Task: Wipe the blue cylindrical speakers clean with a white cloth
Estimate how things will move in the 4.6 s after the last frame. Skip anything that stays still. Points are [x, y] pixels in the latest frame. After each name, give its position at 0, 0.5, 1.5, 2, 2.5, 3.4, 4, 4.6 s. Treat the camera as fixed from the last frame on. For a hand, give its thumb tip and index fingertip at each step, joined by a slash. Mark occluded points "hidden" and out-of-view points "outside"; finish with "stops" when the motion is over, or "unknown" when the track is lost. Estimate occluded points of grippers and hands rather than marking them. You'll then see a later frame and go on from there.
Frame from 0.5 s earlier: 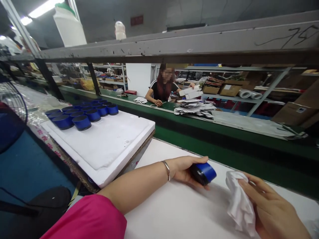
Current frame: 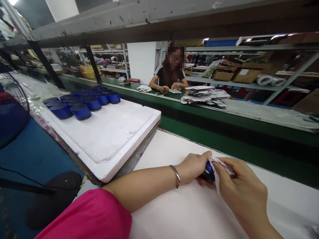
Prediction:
blue cylindrical speaker: [209, 171] [208, 169] [215, 172] [207, 170] [207, 166] [205, 162] [205, 162] [211, 165]
white cloth: [218, 170] [215, 172] [215, 189] [212, 178] [211, 175] [207, 173] [208, 171] [209, 181]
left hand: [206, 150]/[210, 163] [206, 152]/[209, 165] [209, 154]/[208, 167] [212, 154]/[208, 167] [209, 155]/[208, 166] [207, 155]/[208, 164] [208, 155]/[208, 164] [211, 157]/[213, 164]
right hand: [218, 160]/[214, 161] [221, 163]/[216, 164] [217, 170]/[216, 172] [218, 170]/[218, 171] [215, 171]/[215, 172] [214, 170]/[216, 171] [215, 169]/[215, 170] [215, 172]/[217, 173]

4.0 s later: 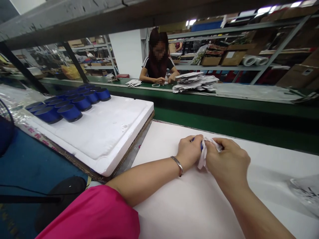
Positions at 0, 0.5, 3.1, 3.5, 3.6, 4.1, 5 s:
white cloth: [204, 153] [206, 162] [196, 154] [199, 152] [203, 159] [222, 162] [220, 155]
right hand: [210, 150]/[210, 151] [210, 153]/[213, 153] [199, 144]/[201, 146] [202, 143]/[203, 146] [208, 140]/[209, 144] [219, 150]/[229, 148] [216, 139]/[222, 140]

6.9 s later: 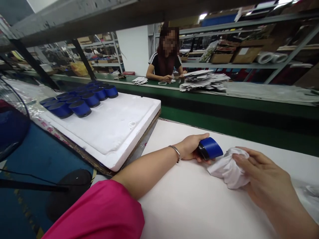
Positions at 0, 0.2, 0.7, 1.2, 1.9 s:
blue cylindrical speaker: [210, 149] [208, 148] [206, 150] [208, 144] [205, 141]
white cloth: [230, 168] [223, 165] [216, 144] [218, 153] [215, 154]
left hand: [208, 136]/[217, 149] [208, 134]/[217, 147] [210, 136]/[210, 146] [207, 131]/[207, 140] [204, 128]/[203, 137]
right hand: [229, 156]/[237, 149] [222, 158]/[227, 152] [211, 131]/[216, 133] [217, 142]/[222, 143] [214, 143]/[219, 143]

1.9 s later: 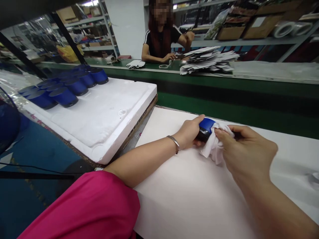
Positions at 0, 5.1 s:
blue cylindrical speaker: [206, 129] [210, 136]
white cloth: [216, 143] [238, 181]
left hand: [205, 115]/[204, 125] [221, 111]/[214, 128]

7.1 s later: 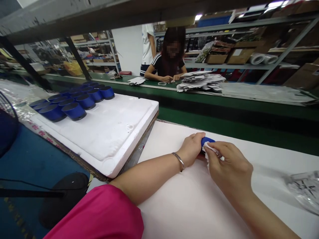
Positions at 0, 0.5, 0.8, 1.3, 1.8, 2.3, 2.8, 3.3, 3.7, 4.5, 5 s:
white cloth: [210, 153] [208, 155] [211, 151] [210, 151] [213, 152] [210, 152] [216, 160] [211, 154] [214, 157] [210, 154] [211, 152]
right hand: [210, 141]/[208, 142] [209, 138]/[209, 139] [211, 140]/[211, 141] [209, 140]/[214, 143] [211, 140]/[216, 143] [211, 140]/[214, 143] [217, 144]/[220, 148] [210, 140]/[214, 141] [216, 141]/[220, 144] [212, 142]/[216, 143] [214, 139]/[216, 141]

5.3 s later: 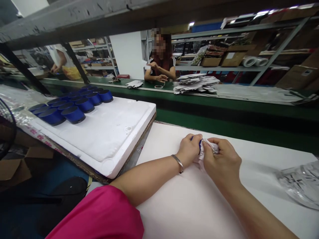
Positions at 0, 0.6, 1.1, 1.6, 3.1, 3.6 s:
blue cylindrical speaker: [200, 144] [201, 144] [196, 140] [198, 141] [199, 142] [193, 141]
white cloth: [204, 151] [209, 158] [204, 143] [206, 145] [205, 148] [200, 145]
left hand: [200, 133]/[200, 139] [200, 126]/[205, 139] [195, 130]/[197, 135] [196, 131]/[197, 136] [199, 132]/[197, 136] [196, 131]/[194, 135]
right hand: [208, 139]/[211, 139] [208, 143]/[212, 145] [204, 137]/[207, 139] [203, 138]/[207, 140] [202, 139]/[206, 141] [200, 138]/[202, 138]

